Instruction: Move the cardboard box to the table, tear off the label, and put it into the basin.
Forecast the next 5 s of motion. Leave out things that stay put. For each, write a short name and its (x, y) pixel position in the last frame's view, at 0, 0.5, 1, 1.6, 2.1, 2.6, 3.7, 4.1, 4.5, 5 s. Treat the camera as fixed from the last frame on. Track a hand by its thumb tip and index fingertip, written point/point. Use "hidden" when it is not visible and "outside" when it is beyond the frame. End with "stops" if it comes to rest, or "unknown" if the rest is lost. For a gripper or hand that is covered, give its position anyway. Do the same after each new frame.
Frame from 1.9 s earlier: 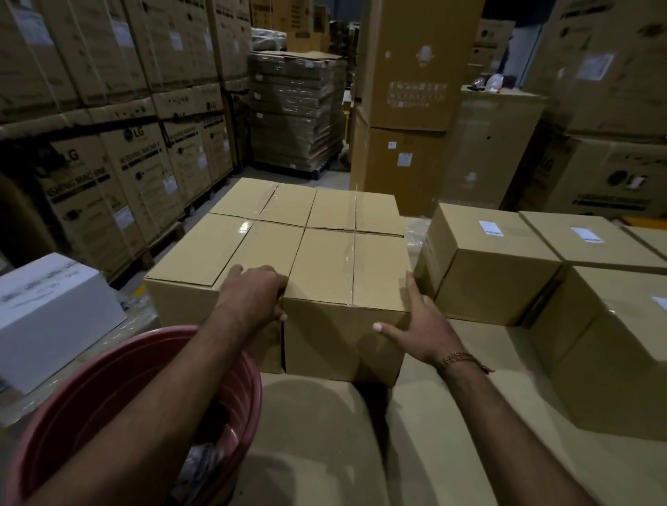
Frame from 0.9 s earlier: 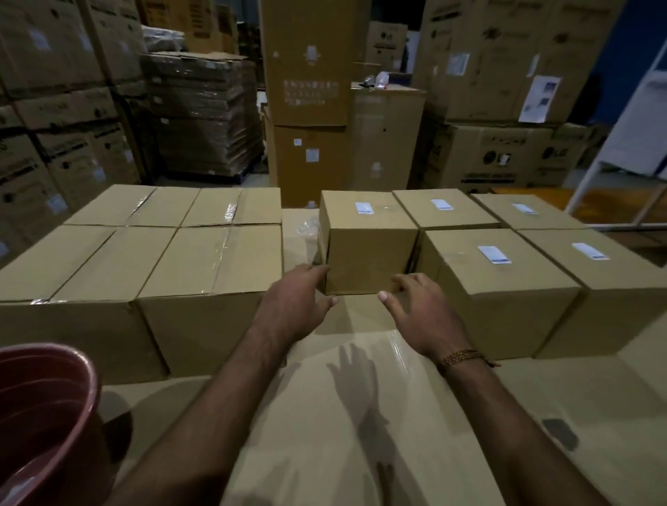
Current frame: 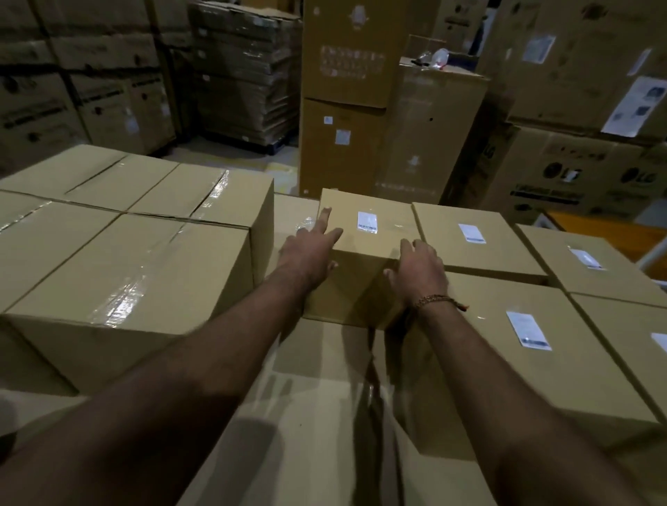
small cardboard box: (362, 256) (362, 255) (356, 287) (339, 376) outside outside outside stops
white barcode label: (367, 222) (366, 223) (363, 253) (339, 353) outside outside outside stops
left hand: (335, 265)/(340, 225) (336, 265)/(343, 231) (324, 300)/(336, 262) (280, 438)/(299, 370) outside outside outside/(117, 454) stops
right hand: (385, 270)/(401, 247) (380, 272)/(392, 238) (378, 308)/(391, 273) (359, 451)/(379, 386) outside outside (261, 503)/(246, 480) (251, 503)/(237, 490) (250, 477)/(249, 486) (256, 480)/(249, 483)

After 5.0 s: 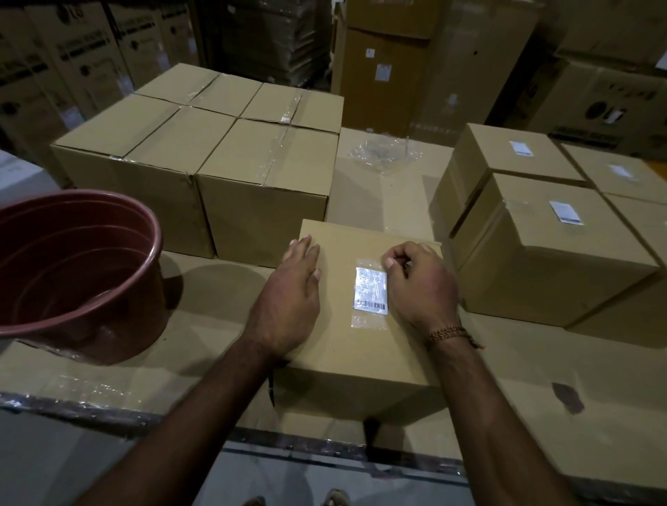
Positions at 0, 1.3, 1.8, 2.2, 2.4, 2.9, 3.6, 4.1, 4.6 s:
right hand: (395, 260)/(392, 261) (394, 263)/(389, 267) (390, 264)/(390, 265) (386, 261)/(392, 237) (383, 264)/(381, 259) (389, 261)/(386, 265) (377, 296)/(416, 230) (376, 295)/(383, 289) (381, 296)/(385, 291)

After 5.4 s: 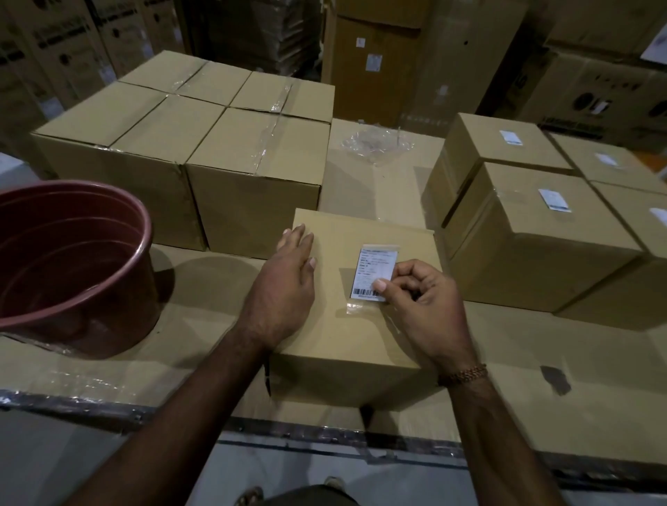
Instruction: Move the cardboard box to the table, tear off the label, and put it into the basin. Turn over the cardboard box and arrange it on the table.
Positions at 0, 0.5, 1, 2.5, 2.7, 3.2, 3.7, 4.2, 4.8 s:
small cardboard box: (354, 310) (354, 309) (353, 308) (366, 295) stops
white barcode label: (373, 274) (374, 276) (383, 259) (37, 237) (50, 252) (87, 307) (104, 315) (104, 315) hidden
left hand: (309, 257)/(307, 226) (309, 258)/(305, 227) (309, 258)/(305, 229) outside outside outside outside outside (220, 262)/(234, 254)
right hand: (379, 284)/(383, 277) (380, 286)/(384, 279) (389, 272)/(392, 266) (27, 248)/(45, 237) (40, 255)/(51, 251) (81, 280)/(84, 280) (66, 282)/(75, 274) (50, 241)/(70, 231) (301, 288)/(307, 272)

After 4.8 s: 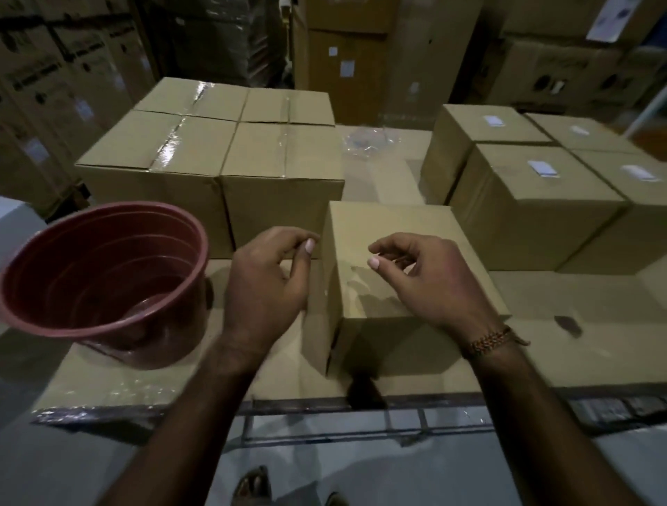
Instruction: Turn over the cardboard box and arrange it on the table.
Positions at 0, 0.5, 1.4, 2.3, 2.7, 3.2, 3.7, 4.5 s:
small cardboard box: (401, 284) (404, 286) (420, 260) (431, 257) (423, 255) (412, 245) (407, 218) (393, 171)
left hand: (305, 243)/(313, 235) (358, 263)/(351, 246) (533, 232)/(496, 190) (482, 274)/(447, 221) (469, 268)/(446, 225) (441, 262)/(428, 227) (398, 216)/(390, 190) (366, 138)/(354, 128)
right hand: (372, 257)/(372, 245) (370, 324)/(391, 253) (508, 270)/(516, 240) (540, 283)/(569, 245) (505, 278)/(538, 240) (472, 264)/(493, 234) (450, 229)/(470, 204) (422, 177)/(438, 157)

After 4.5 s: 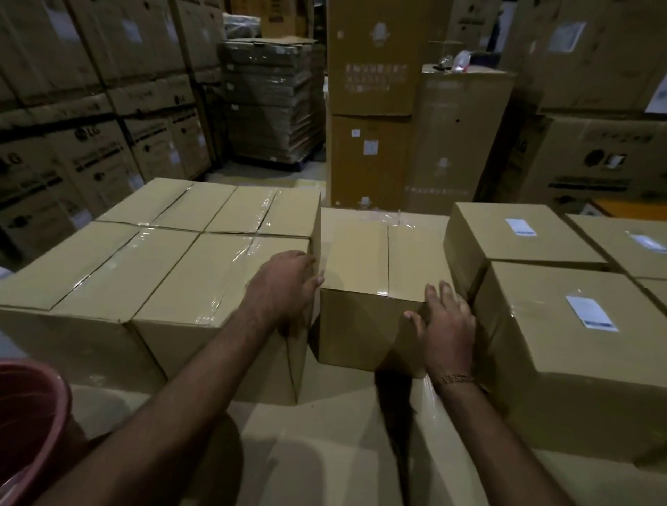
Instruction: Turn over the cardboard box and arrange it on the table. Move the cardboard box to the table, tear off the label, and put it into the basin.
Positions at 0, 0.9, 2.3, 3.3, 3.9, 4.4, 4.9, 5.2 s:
small cardboard box: (382, 290) (363, 253) (360, 246) (364, 252) stops
small cardboard box: (575, 355) (575, 355) (575, 355) (560, 347) (536, 341) (484, 370) (405, 429) (377, 459)
white barcode label: (591, 313) (591, 313) (591, 313) (591, 313) (589, 315) (536, 353) (442, 441) (402, 495)
left hand: (322, 276)/(312, 258) (319, 254)/(309, 246) (331, 225)/(330, 215) (565, 379)/(532, 339) (549, 394)/(544, 346) (489, 457)/(482, 398) outside outside
right hand: (408, 317)/(431, 290) (385, 260)/(403, 236) (396, 246)/(409, 221) (659, 414)/outside outside (627, 467)/(625, 435) outside outside

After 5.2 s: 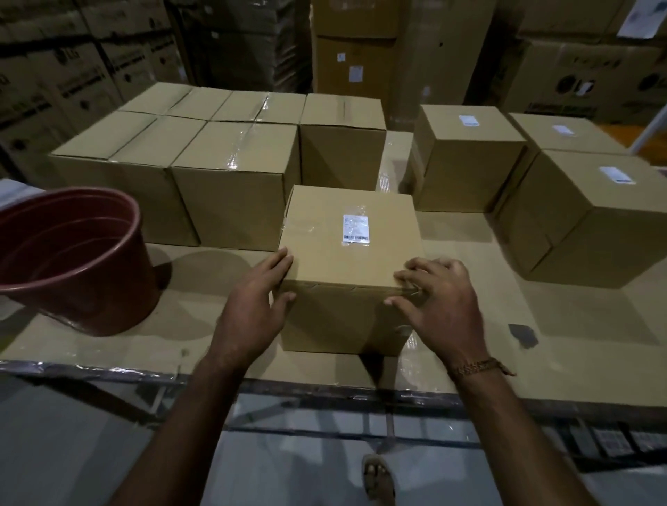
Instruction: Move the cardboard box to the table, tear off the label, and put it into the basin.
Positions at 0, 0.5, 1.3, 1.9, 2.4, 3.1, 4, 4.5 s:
left hand: (293, 294)/(287, 251) (318, 227)/(314, 208) (315, 206)/(323, 197) stops
right hand: (389, 302)/(402, 278) (398, 233)/(399, 224) (375, 206)/(364, 200) (379, 202)/(365, 199) (373, 203)/(361, 204) (365, 203)/(365, 206) stops

